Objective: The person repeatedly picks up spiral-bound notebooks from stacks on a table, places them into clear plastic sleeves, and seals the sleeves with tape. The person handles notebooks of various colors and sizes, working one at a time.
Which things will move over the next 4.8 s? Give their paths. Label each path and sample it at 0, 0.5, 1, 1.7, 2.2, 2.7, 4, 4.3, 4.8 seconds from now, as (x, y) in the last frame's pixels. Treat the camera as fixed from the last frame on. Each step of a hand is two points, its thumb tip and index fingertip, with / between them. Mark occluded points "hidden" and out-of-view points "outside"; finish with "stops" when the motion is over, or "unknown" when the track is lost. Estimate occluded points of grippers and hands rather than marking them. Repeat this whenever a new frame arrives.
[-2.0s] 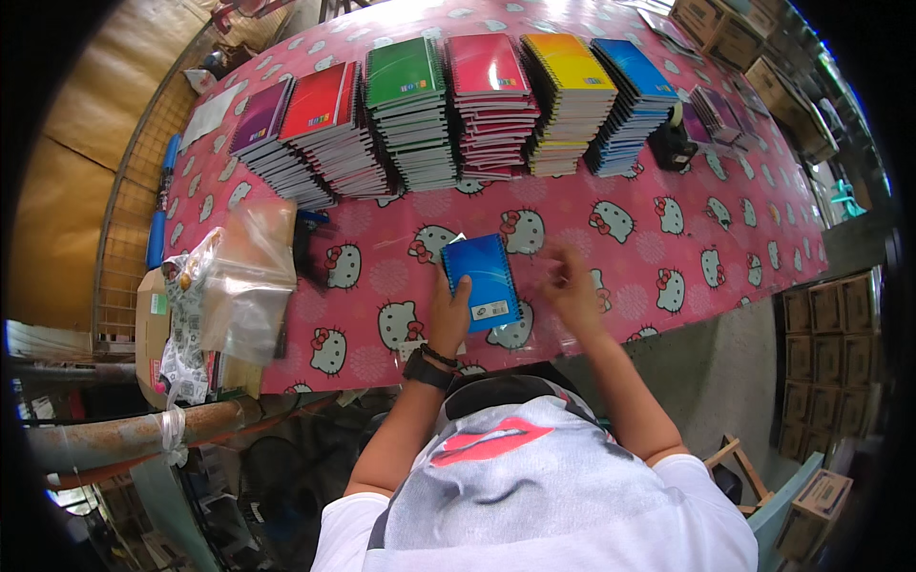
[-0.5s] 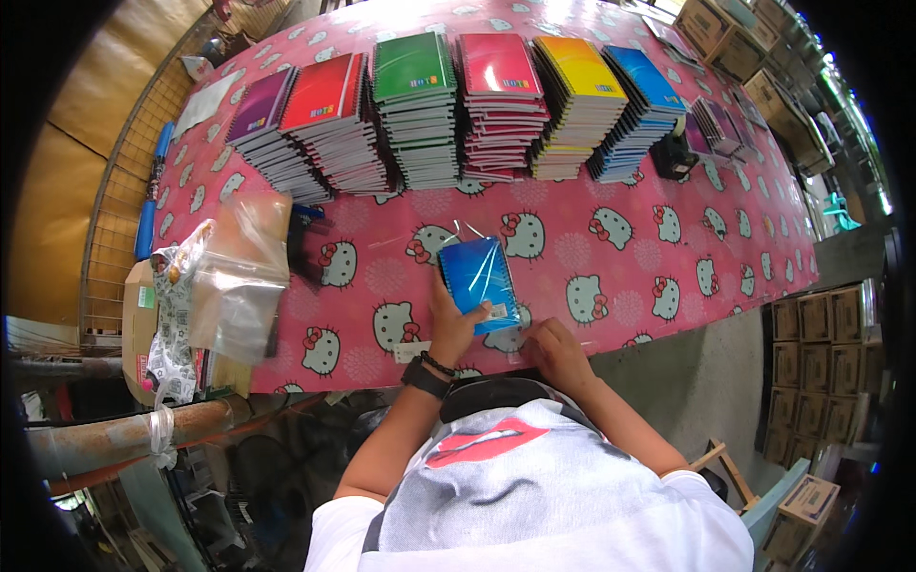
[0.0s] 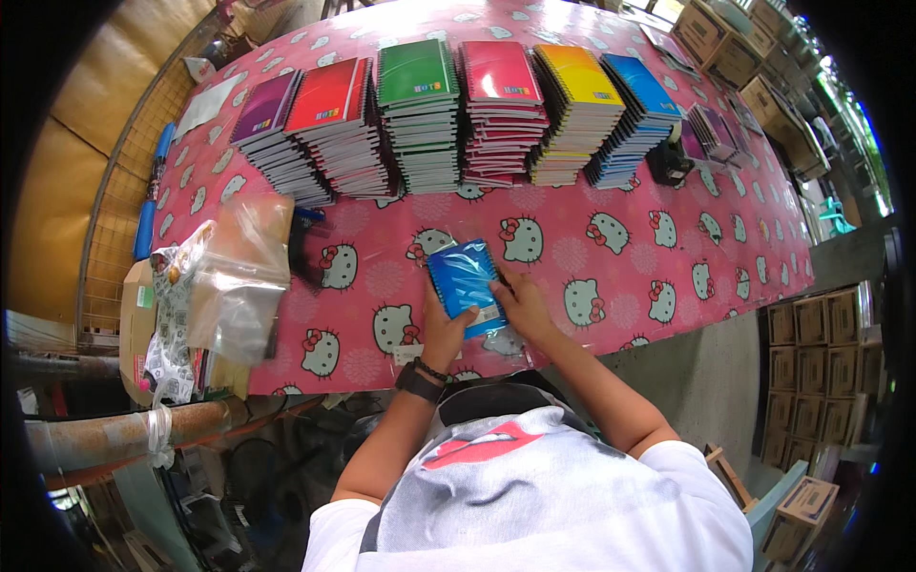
left hand: (475, 306)/(442, 268) (447, 291)/(437, 272) (447, 291)/(431, 271) (464, 305)/(429, 259) (427, 254)/(413, 224) (460, 311)/(453, 279) (477, 320)/(466, 267) (469, 320)/(460, 267) (461, 321)/(447, 268)
right hand: (496, 285)/(497, 266) (493, 286)/(500, 251) (478, 296)/(472, 259) (466, 286)/(474, 282) (463, 284)/(477, 283) (484, 293)/(477, 285) (544, 290)/(561, 224) (689, 160)/(708, 159) (679, 175)/(685, 171)

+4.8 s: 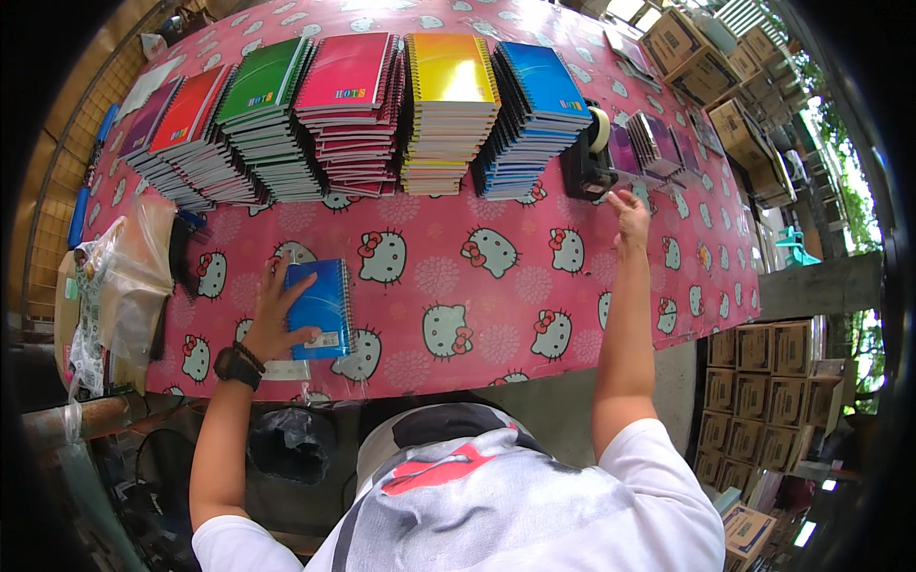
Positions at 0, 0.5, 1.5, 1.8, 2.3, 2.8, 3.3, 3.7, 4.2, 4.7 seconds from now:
bundle of spiral notebooks with blue cover: (318, 309) (329, 306) (325, 294) (350, 311) (336, 326) (356, 313) (345, 313) (340, 315) stops
clear plastic sleeve: (321, 315) (330, 316) (325, 294) (347, 305) (333, 320) (356, 313) (341, 306) stops
left hand: (319, 338)/(310, 280) (334, 335)/(327, 275) (335, 332)/(294, 268) (336, 359)/(285, 302) (337, 370)/(298, 326) (318, 359)/(316, 336) (313, 367)/(318, 331) (333, 367)/(346, 325) (332, 370)/(344, 326) (322, 370)/(334, 328)
right hand: (607, 190)/(616, 185) (330, 297)/(346, 276) (342, 336)/(350, 245) (388, 344)/(387, 275) (391, 359)/(353, 329) (401, 352)/(354, 323) (418, 351)/(350, 339) (401, 359)/(345, 319) (387, 351)/(362, 322) (609, 160)/(613, 163)

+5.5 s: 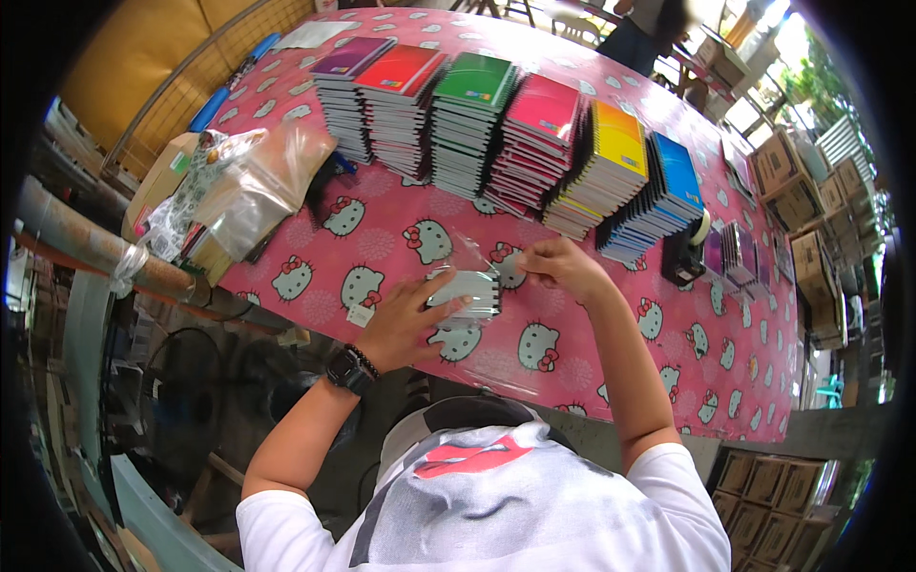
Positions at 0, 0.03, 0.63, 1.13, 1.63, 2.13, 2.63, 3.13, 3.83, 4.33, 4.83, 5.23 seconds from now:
bundle of spiral notebooks with blue cover: (465, 293) (465, 294) (464, 293) (465, 292) (459, 296) (460, 298) (451, 303) (449, 301) (464, 299) (474, 293) (507, 293) (532, 302)
clear plastic sleeve: (465, 287) (465, 288) (465, 285) (465, 287) (458, 292) (459, 295) (451, 303) (449, 301) (464, 299) (474, 293) (507, 293) (532, 299)
left hand: (434, 344)/(467, 298) (435, 345)/(468, 299) (452, 330)/(458, 285) (468, 317)/(442, 242) (463, 318)/(467, 288) (453, 295)/(422, 255) (476, 341)/(460, 295) (469, 339)/(463, 294) (488, 353)/(481, 288) (472, 321)/(481, 252) (510, 326)/(479, 235) (509, 287)/(476, 202)
right hand: (517, 261)/(521, 272) (507, 263)/(515, 274) (505, 322)/(510, 301) (484, 278)/(478, 277) (477, 320)/(480, 287) (467, 285)/(471, 271) (644, 251)/(640, 247) (691, 266)/(688, 270) (460, 285)/(484, 261) (532, 258)/(536, 260) (523, 320)/(522, 270) (591, 267)/(583, 235)

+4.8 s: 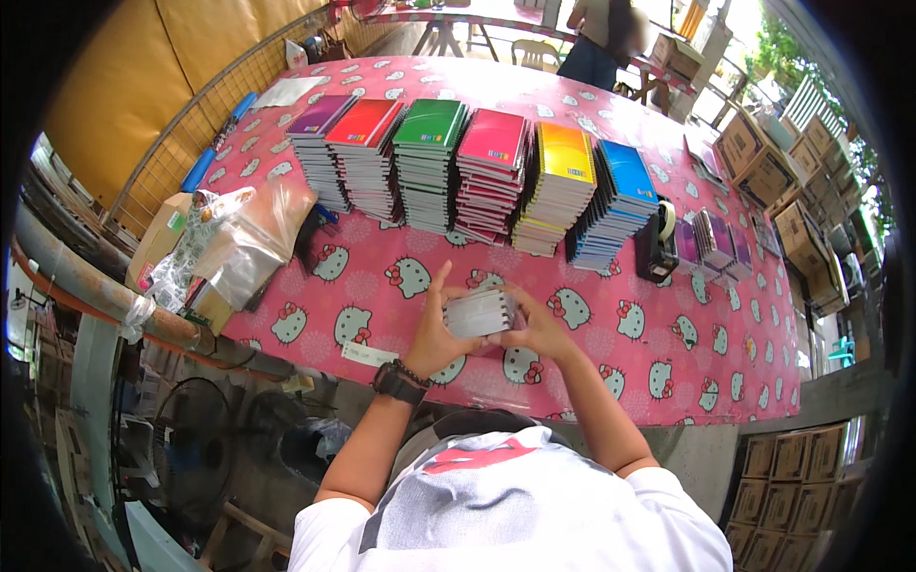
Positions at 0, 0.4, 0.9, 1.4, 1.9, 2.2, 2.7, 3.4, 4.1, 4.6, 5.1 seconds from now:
bundle of spiral notebooks with blue cover: (477, 313) (498, 316) (489, 315) (487, 318) (486, 312) (489, 314) (484, 317) (490, 314) stops
clear plastic sleeve: (477, 313) (498, 313) (489, 313) (488, 313) (488, 305) (491, 308) (486, 310) (490, 309) stops
left hand: (486, 343)/(446, 265) (475, 305)/(436, 236) (490, 344)/(453, 275) (460, 367)/(472, 320) (461, 362)/(494, 323) (463, 363)/(495, 324) (459, 367)/(492, 326) (463, 368)/(500, 318) (498, 300)/(491, 281) (487, 300)/(485, 276) (494, 308)/(496, 279)
right hand: (496, 336)/(491, 292) (551, 278)/(538, 249) (503, 345)/(506, 292) (534, 357)/(500, 333) (530, 351)/(516, 311) (674, 252)/(678, 255) (655, 271)/(651, 281) (494, 313)/(527, 300) (537, 293)/(540, 275) (507, 288)/(504, 280) (509, 308)/(505, 286)

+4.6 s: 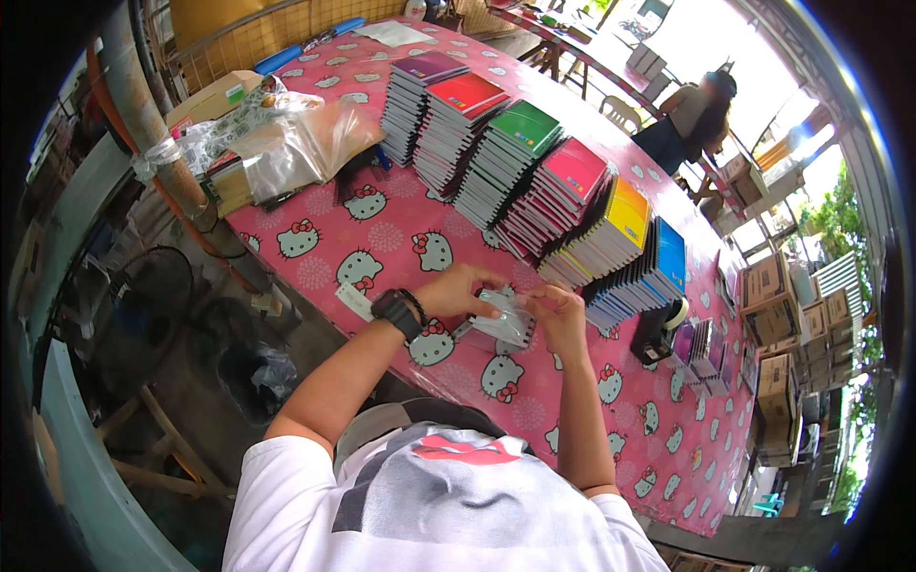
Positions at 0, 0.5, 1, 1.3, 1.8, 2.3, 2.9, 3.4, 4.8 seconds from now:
clear plastic sleeve: (504, 315) (507, 314) (507, 318) (505, 324) (494, 320) (497, 321) (506, 318) (487, 327) hidden
left hand: (503, 306)/(510, 284) (504, 317)/(517, 292) (498, 328)/(507, 310) (505, 311)/(509, 271) (487, 372)/(509, 325) (484, 375)/(510, 324) (482, 374)/(523, 325) (475, 358)/(520, 320) (422, 326)/(415, 305)
right hand: (525, 304)/(525, 295) (517, 323)/(520, 302) (501, 340)/(511, 319) (515, 310)/(522, 303) (643, 327)/(644, 321) (660, 357)/(657, 359) (505, 319)/(530, 310) (495, 321)/(499, 331) (613, 333)/(613, 325)

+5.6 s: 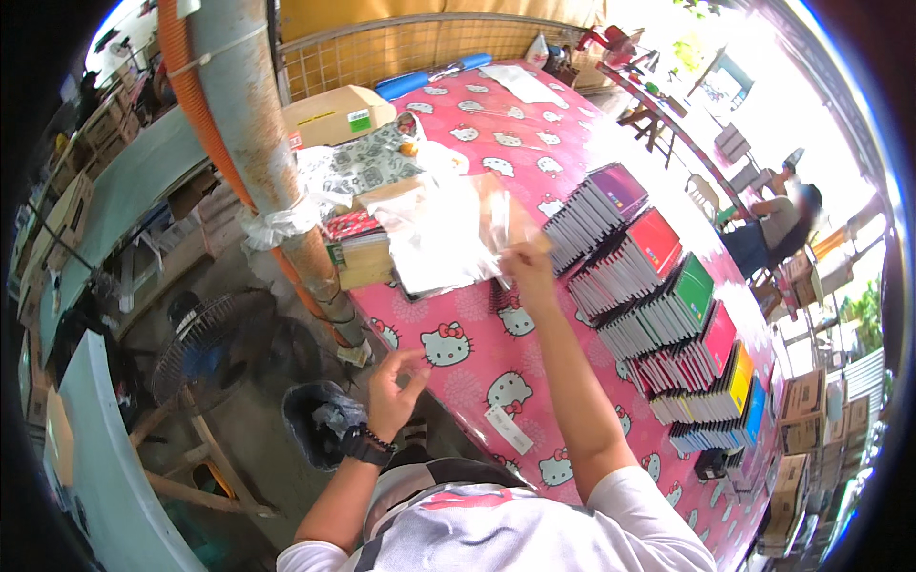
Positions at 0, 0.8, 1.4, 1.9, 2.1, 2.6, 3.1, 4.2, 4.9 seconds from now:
clear plastic sleeve: (465, 236) (593, 417) (598, 458) (610, 452) (596, 453) (640, 439) (574, 436) (571, 414) (571, 414)
purple spiral notebook: (618, 190) (618, 190) (618, 190) (618, 190) (618, 190) (618, 190) (618, 190) (616, 186) (595, 183)
left hand: (426, 370)/(424, 356) (551, 376)/(559, 368) (574, 419)/(571, 414) (567, 416)/(589, 427) (541, 399)/(568, 408) (592, 443)/(600, 443) (513, 369)/(511, 354) (499, 351)/(506, 328) (517, 282)/(491, 219)
right hand: (504, 261)/(506, 262) (633, 464)/(633, 457) (643, 476)/(638, 468) (621, 461)/(624, 453) (618, 475)/(622, 457) (640, 485)/(647, 459) (621, 460)/(644, 447) (607, 210)/(611, 204) (601, 214)/(608, 210)

